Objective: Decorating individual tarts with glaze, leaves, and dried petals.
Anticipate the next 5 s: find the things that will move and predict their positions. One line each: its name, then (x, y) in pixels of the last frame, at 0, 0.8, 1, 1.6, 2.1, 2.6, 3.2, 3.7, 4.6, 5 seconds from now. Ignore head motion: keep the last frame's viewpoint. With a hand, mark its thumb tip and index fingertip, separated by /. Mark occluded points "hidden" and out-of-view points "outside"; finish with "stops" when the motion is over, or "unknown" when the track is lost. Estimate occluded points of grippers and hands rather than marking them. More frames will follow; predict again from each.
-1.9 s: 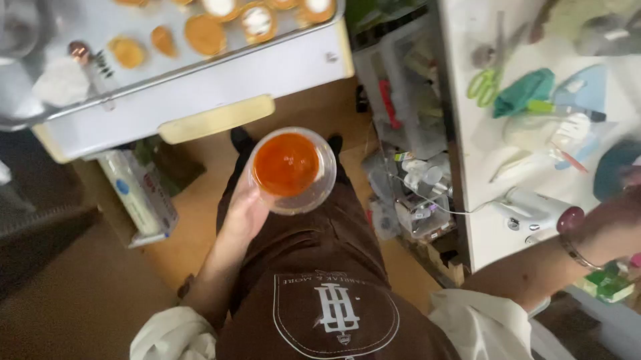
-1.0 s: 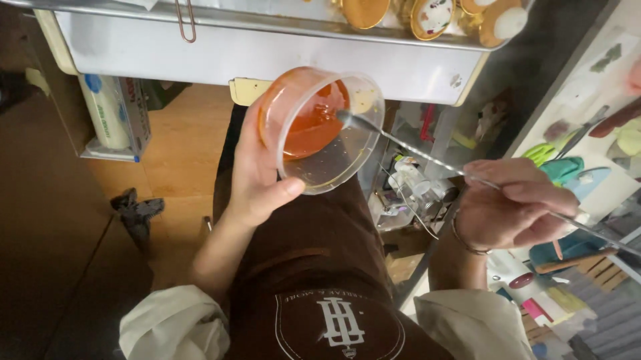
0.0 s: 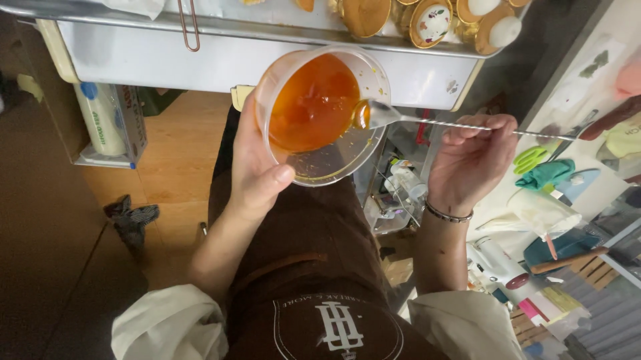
clear plastic tub of orange glaze: (322, 115) (347, 93) (353, 91) (301, 92) (298, 94) (298, 93) (300, 95) (301, 98) (372, 142) (451, 172)
long twisted metal bar spoon: (471, 127) (526, 130) (534, 112) (537, 104) (535, 105) (536, 106) (526, 103) (509, 96) (473, 171) (555, 245)
left hand: (288, 170)/(274, 79) (316, 136)/(303, 61) (307, 132)/(310, 60) (260, 139)/(262, 72) (259, 141)/(259, 77) (259, 141)/(260, 75) (262, 142)/(261, 78) (265, 143)/(263, 81) (336, 162)/(334, 97) (410, 184)/(413, 126)
right hand: (514, 132)/(491, 133) (556, 137)/(539, 135) (560, 125)/(548, 121) (566, 123)/(559, 112) (565, 126)/(553, 114) (566, 129)/(555, 117) (557, 126)/(544, 115) (535, 109)/(523, 104) (545, 193)/(524, 186) (547, 253)/(538, 245)

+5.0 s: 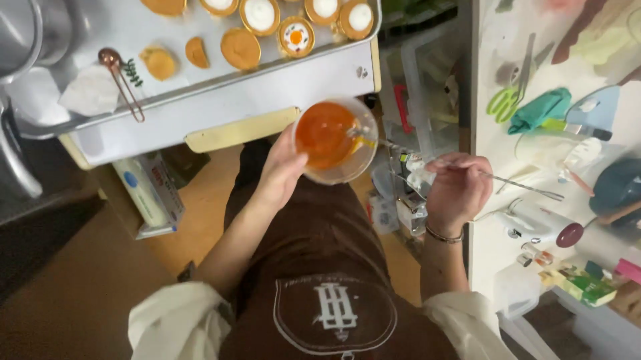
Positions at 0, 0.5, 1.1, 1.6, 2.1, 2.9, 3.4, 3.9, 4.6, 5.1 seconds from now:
clear plastic tub of orange glaze: (335, 139) (453, 149) (501, 170) (504, 151) stops
long twisted metal bar spoon: (456, 166) (538, 205) (539, 233) (521, 192) (518, 187) (526, 191) stops
decorated cream tart in gold cup: (295, 37) (295, 37) (295, 37) (295, 37) (295, 37) (295, 37) (300, 40) (308, 86) (433, 65) (391, 89)
left hand: (308, 159)/(312, 118) (426, 154)/(424, 123) (482, 160)/(477, 149) (482, 145)/(475, 135) (434, 156)/(428, 163) (223, 157)/(226, 159) (182, 179)/(183, 178) (267, 139)/(255, 114) (437, 111)/(420, 44) (401, 124)/(374, 52)
right hand: (480, 180)/(467, 176) (554, 210)/(543, 203) (535, 242)/(527, 233) (516, 198)/(509, 194) (517, 190)/(511, 183) (321, 87)/(346, 69) (282, 45)/(325, 32) (290, 102)/(346, 51) (447, 148)/(613, 3) (392, 149)/(481, 43)

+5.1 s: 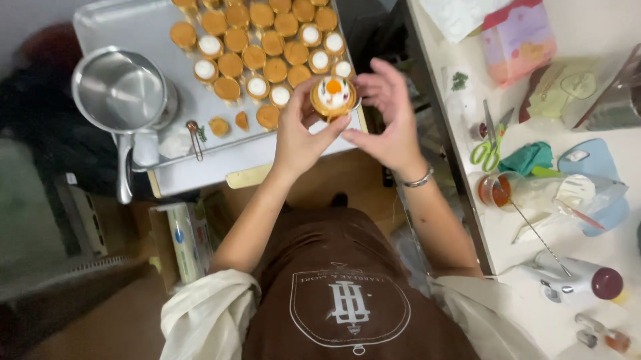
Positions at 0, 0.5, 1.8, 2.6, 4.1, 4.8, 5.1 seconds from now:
decorated cream tart in gold cup: (334, 95) (312, 151) (319, 142) (317, 149) (320, 153) (336, 165) (342, 171)
left hand: (346, 118)/(325, 80) (319, 167)/(301, 145) (323, 159)/(307, 134) (315, 162)/(303, 140) (319, 166)/(307, 137) (335, 179)/(323, 144) (341, 186)/(328, 147)
right hand: (342, 134)/(376, 65) (319, 170)/(332, 139) (329, 159)/(339, 129) (327, 166)/(333, 147) (328, 169)/(334, 150) (337, 188)/(349, 154) (344, 195)/(353, 153)

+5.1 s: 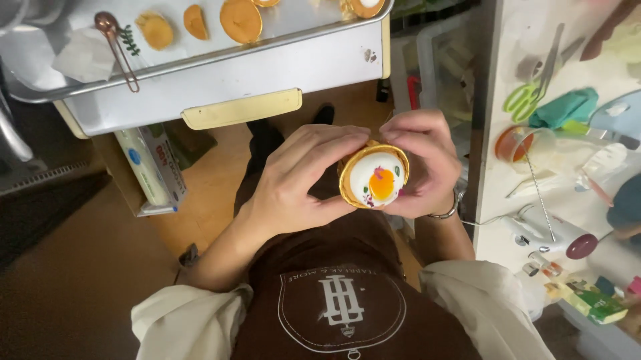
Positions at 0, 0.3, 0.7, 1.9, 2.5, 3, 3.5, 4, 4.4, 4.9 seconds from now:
decorated cream tart in gold cup: (375, 177) (385, 185) (392, 192) outside hidden hidden (184, 279) (216, 151) (228, 92) (239, 85)
left hand: (367, 190)/(360, 137) (365, 194)/(380, 140) (371, 191)/(395, 142) (241, 47)/outside unknown
right hand: (366, 194)/(390, 134) (370, 190)/(395, 140) (378, 191)/(408, 145) (366, 173)/(379, 116) (341, 168)/(345, 128) (316, 176)/(326, 124) (234, 282)/(238, 189) (251, 183)/(245, 114) (315, 104)/(311, 83) (304, 78)/(304, 76)

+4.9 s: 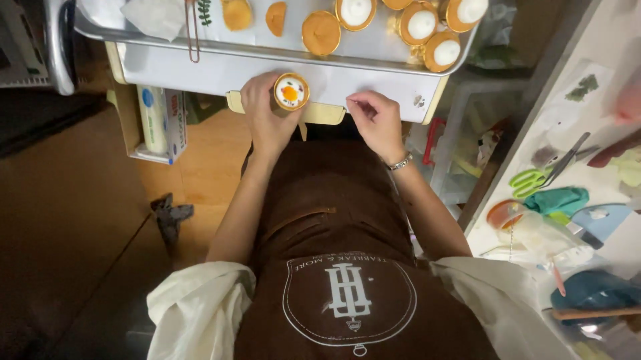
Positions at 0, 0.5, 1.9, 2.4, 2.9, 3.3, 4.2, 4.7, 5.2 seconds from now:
small green leaf sprig: (204, 12) (204, 12) (254, 99) (271, 114) (207, 22) (212, 31) stops
left hand: (303, 99)/(278, 75) (258, 102)/(238, 78) (237, 109)/(231, 108) (253, 115)/(252, 111) (200, 31)/(194, 16) (192, 34)/(174, 6) (181, 41)/(162, 16) (218, 76)/(210, 58) (274, 114)/(268, 65)
right hand: (350, 102)/(349, 100) (340, 97)/(340, 94) (270, 104)/(268, 93) (282, 109)/(283, 105) (316, 102)/(318, 100) (305, 94)/(306, 91) (303, 86)/(307, 84) (316, 94)/(312, 89) (297, 109)/(291, 70)

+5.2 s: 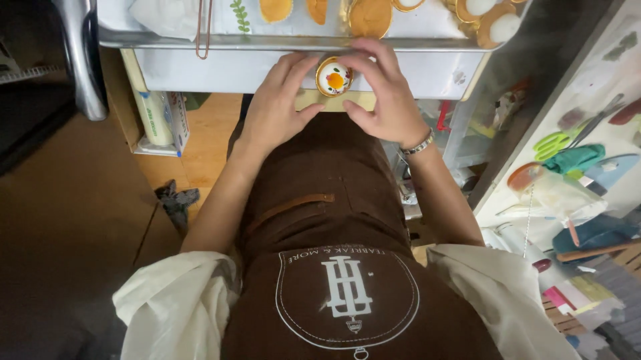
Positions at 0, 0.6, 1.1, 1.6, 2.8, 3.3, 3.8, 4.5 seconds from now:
decorated cream tart in gold cup: (334, 77) (333, 77) (330, 79) (324, 86) (424, 157) (426, 163) (427, 166) (431, 176)
long metal tweezers: hidden hidden hidden hidden (511, 250) (510, 252) (511, 255) (526, 264)
left hand: (319, 108)/(316, 58) (320, 104)/(313, 58) (331, 98)/(321, 59) (324, 98)/(314, 68) (407, 176)/(411, 130) (407, 181)/(414, 135) (410, 184)/(414, 138) (414, 192)/(424, 144)
right hand: (347, 103)/(345, 63) (344, 100)/(341, 66) (479, 112)/(480, 118) unknown

